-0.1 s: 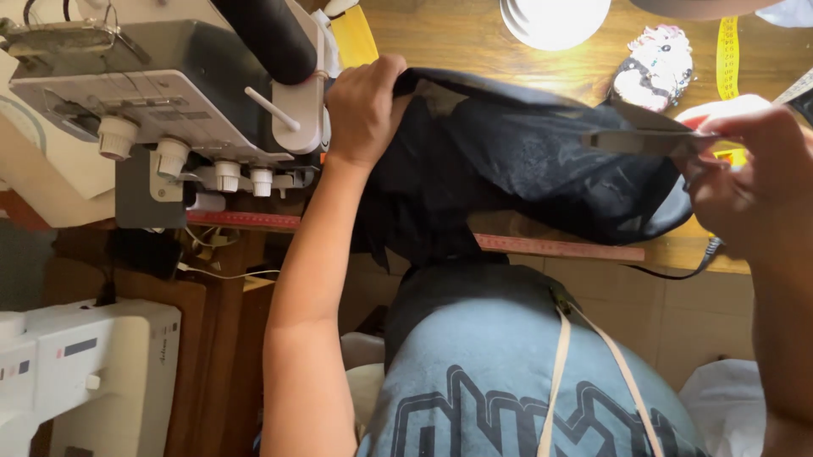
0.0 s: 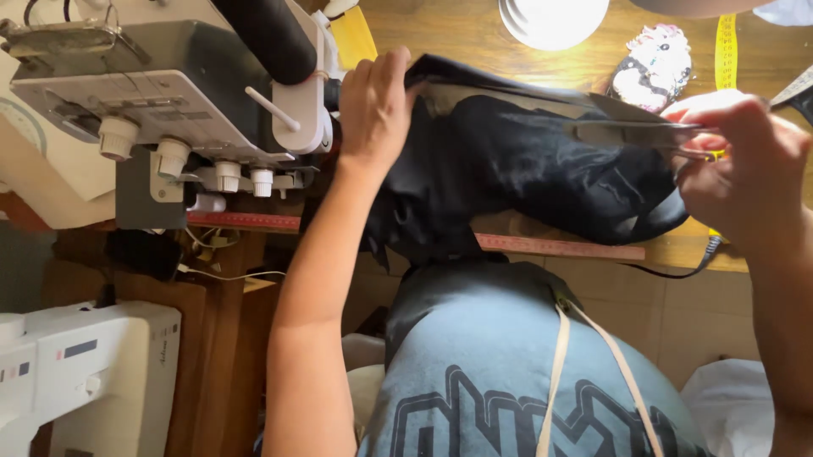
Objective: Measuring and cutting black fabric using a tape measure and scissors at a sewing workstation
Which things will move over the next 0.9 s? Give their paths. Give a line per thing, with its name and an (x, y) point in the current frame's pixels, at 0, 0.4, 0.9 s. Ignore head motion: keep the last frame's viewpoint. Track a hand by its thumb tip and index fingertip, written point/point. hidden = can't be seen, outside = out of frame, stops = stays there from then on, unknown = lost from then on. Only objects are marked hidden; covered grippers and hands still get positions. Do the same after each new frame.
black satin fabric: (502, 163) (481, 171) (472, 171)
metal scissors: (661, 133) (622, 157) (605, 150)
left hand: (411, 82)/(406, 65) (555, 233)/(556, 225) (562, 212)/(559, 194)
right hand: (685, 134)/(692, 124) (633, 193)/(640, 171) (617, 192)/(638, 176)

